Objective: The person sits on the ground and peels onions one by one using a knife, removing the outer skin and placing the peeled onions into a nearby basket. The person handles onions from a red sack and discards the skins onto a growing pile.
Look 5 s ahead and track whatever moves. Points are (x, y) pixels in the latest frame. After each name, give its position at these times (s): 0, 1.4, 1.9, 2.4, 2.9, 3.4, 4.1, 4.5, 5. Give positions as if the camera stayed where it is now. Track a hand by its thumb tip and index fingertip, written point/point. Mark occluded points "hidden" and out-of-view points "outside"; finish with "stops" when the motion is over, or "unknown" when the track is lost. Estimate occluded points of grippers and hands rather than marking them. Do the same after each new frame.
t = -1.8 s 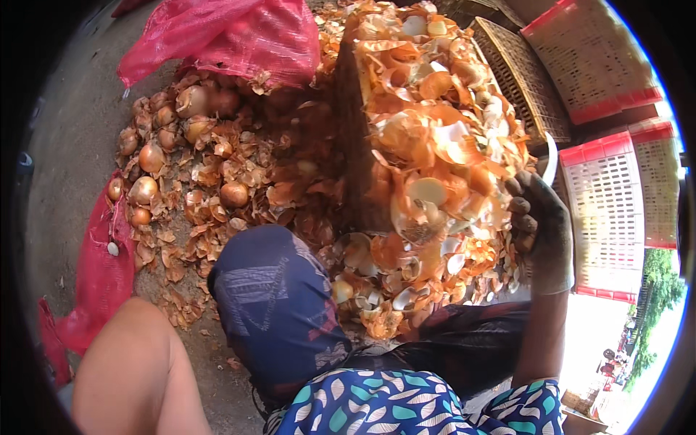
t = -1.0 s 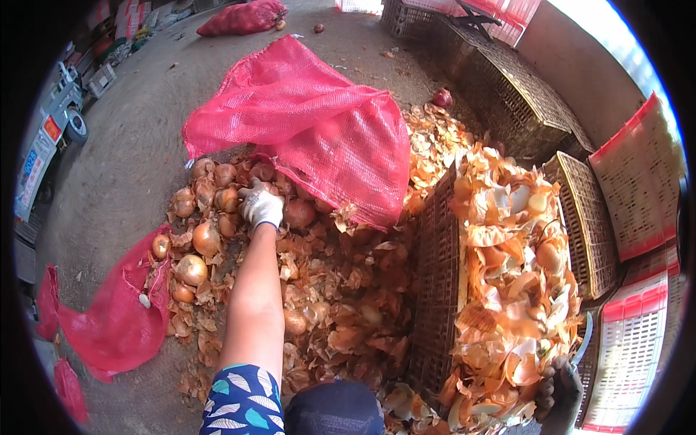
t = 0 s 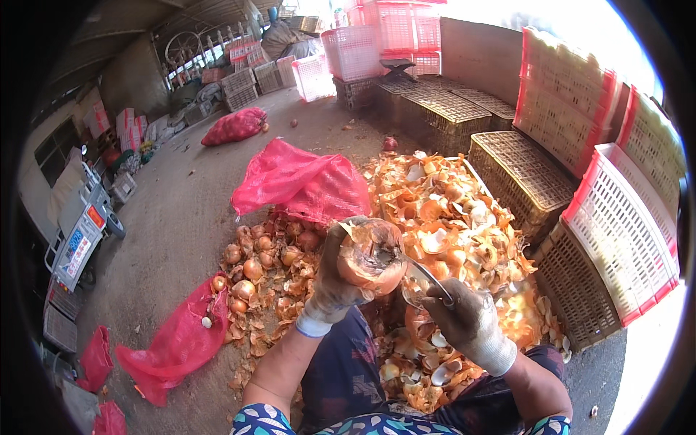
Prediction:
curved knife: (432, 283) (437, 271) (454, 279) (459, 269) hidden hidden (466, 248) (467, 257) (468, 268)
large blemished onion: (372, 256) (425, 256) (423, 259) (428, 248) (429, 247) (417, 241) (435, 238) (434, 249) (432, 253)
left hand: (376, 291)/(361, 221) (437, 271)/(422, 238) (433, 266)/(410, 233) (449, 271)/(418, 234) (451, 264)/(415, 228) (405, 246)/(420, 228) (403, 242)/(436, 230) (408, 242)/(426, 231) (410, 246)/(419, 245)
right hand: (429, 305)/(434, 297) (457, 292)/(462, 283) (462, 283)/(467, 278) (462, 269)/(468, 261) (458, 257)/(464, 251) (461, 251)/(465, 244) (457, 265)/(458, 259) (466, 274)/(469, 258) (474, 275)/(475, 272)

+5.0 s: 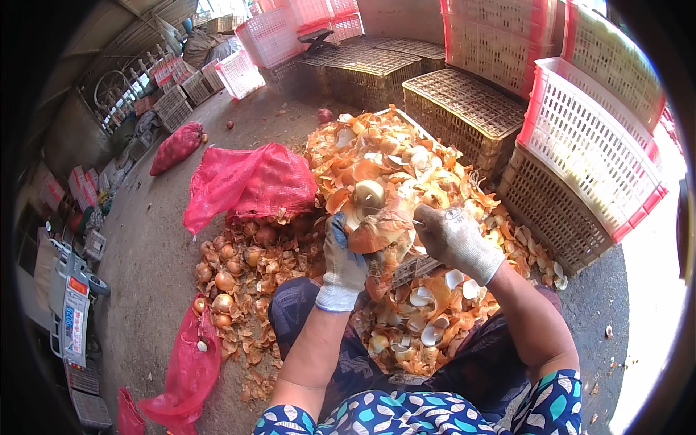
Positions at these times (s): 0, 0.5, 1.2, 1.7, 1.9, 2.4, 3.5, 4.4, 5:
curved knife: (415, 222) hidden hidden hidden hidden hidden (403, 210) (387, 214) (398, 193)
large blemished onion: (376, 215) (386, 225) (390, 220) (387, 216) (377, 217) (375, 218) (377, 226) (380, 226) (384, 226)
left hand: (346, 215)/(357, 211) (366, 224)/(384, 210) (368, 225)/(379, 222) (364, 219)/(366, 201) (365, 224)/(364, 204) (384, 225)/(373, 206) (366, 229)/(367, 203) (374, 238)/(389, 236) (358, 233)/(380, 214)
right hand: (423, 228)/(424, 224) (409, 230)/(410, 210) (405, 223)/(406, 205) (394, 226)/(397, 203) (393, 221)/(399, 201) (398, 218)/(396, 206) (404, 230)/(404, 206) (405, 223)/(406, 218) (395, 222)/(399, 206)

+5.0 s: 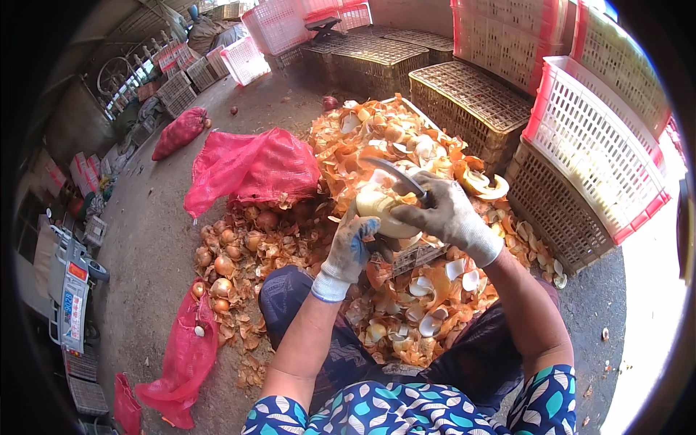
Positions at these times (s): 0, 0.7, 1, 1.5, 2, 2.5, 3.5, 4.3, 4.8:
curved knife: (402, 179) (415, 171) (432, 132) (415, 181) (423, 180) (432, 168) (619, 118) (471, 172) (442, 134)
large blemished onion: (387, 212) (397, 217) (394, 219) (374, 214) (377, 214) (393, 214) (608, 63) hidden hidden
left hand: (361, 218)/(383, 199) (368, 206)/(394, 209) (358, 211)/(369, 200) (358, 199)/(364, 192) (361, 200)/(356, 191) (386, 214)/(391, 205) (331, 208)/(355, 208) (261, 260)/(258, 251) (257, 237)/(252, 243)
right hand: (398, 208)/(403, 193) (391, 208)/(400, 194) (420, 173)/(436, 165) (405, 214)/(406, 220) (409, 216)/(408, 220) (417, 208)/(418, 215) (604, 103)/(590, 97) (450, 187)/(447, 176) (443, 168)/(441, 176)

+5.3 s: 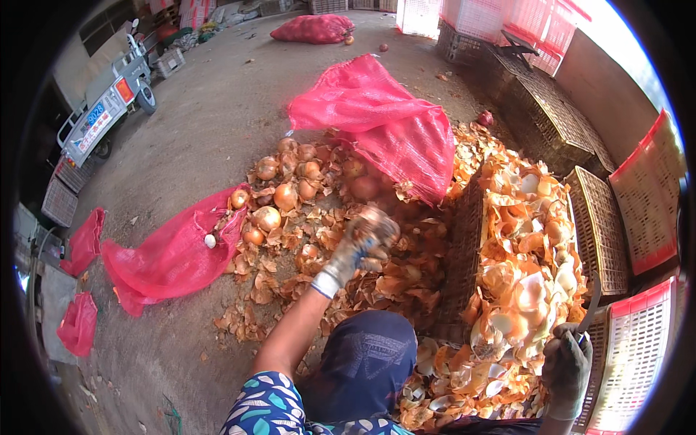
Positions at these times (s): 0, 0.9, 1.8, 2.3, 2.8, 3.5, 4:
curved knife: (590, 307) (582, 281) (548, 374) (544, 365) (547, 326) (507, 388) (585, 310)
round golden onion: (286, 196) (299, 212) (540, 355) (564, 367) (567, 315) (524, 302) (555, 324)
left hand: (366, 233)/(365, 212) (300, 208)/(293, 203) (542, 317)/(543, 290) (568, 345)/(574, 312) (559, 306)/(558, 257) (520, 266)/(523, 271) (539, 304)/(535, 273)
right hand: (566, 333)/(562, 335) (559, 311)/(558, 309) (529, 406)/(536, 402) (522, 391)/(511, 394) (531, 354)/(530, 355) (498, 408)/(510, 393) (573, 324)/(560, 303)

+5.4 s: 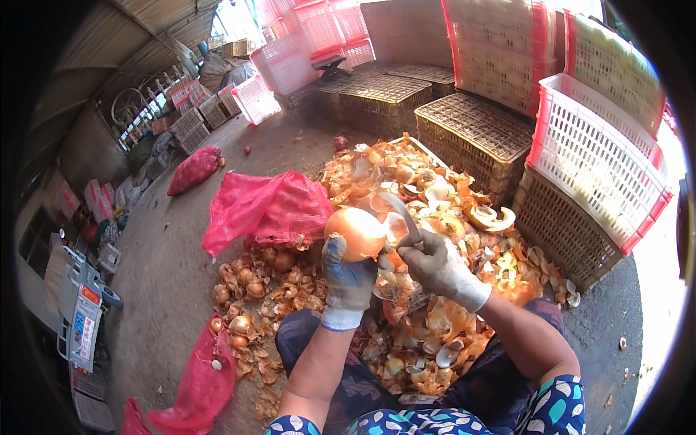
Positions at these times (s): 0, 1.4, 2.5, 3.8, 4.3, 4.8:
curved knife: (407, 221) (390, 259) (387, 224) (426, 237) (432, 249) (446, 214)
round golden onion: (355, 234) (376, 231) (385, 235) (378, 247) (380, 253) (424, 289)
left hand: (330, 235)/(365, 221) (350, 233)/(395, 228) (358, 236)/(394, 232) (349, 239)/(379, 224) (349, 240)/(384, 227) (415, 293)/(429, 256)
right hand: (403, 246)/(406, 249) (419, 257)/(415, 237) (418, 236)/(419, 227) (449, 239)/(444, 228) (460, 244)/(453, 224) (445, 251)/(442, 256)

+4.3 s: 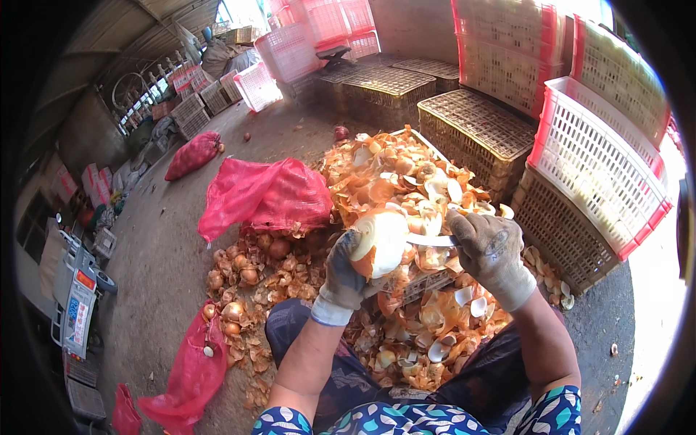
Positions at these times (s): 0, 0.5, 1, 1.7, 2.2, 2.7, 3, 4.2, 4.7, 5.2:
curved knife: (431, 240) (446, 206) (449, 201) (428, 201) (441, 213) (477, 189) (470, 198) (468, 204) stops
round golden onion: (377, 243) (420, 280) (413, 277) (436, 296) (413, 244) (436, 211) (424, 227) (422, 232) (421, 238) (425, 234)
left hand: (346, 227)/(383, 216) (412, 284)/(427, 247) (406, 273)/(419, 245) (425, 267)/(433, 264) (351, 217)/(369, 213) (427, 255)/(400, 207) (418, 253)/(396, 213) (381, 240)/(383, 215) (395, 259)/(397, 230) (412, 261)/(399, 247)
right hand: (459, 237)/(453, 217) (443, 244)/(440, 249) (434, 254)/(437, 254) (418, 239)/(431, 229) (409, 264)/(425, 219) (461, 201)/(448, 214) (442, 217)/(435, 222) (436, 228)/(428, 229) (433, 234)/(430, 231) (439, 231)/(434, 231)

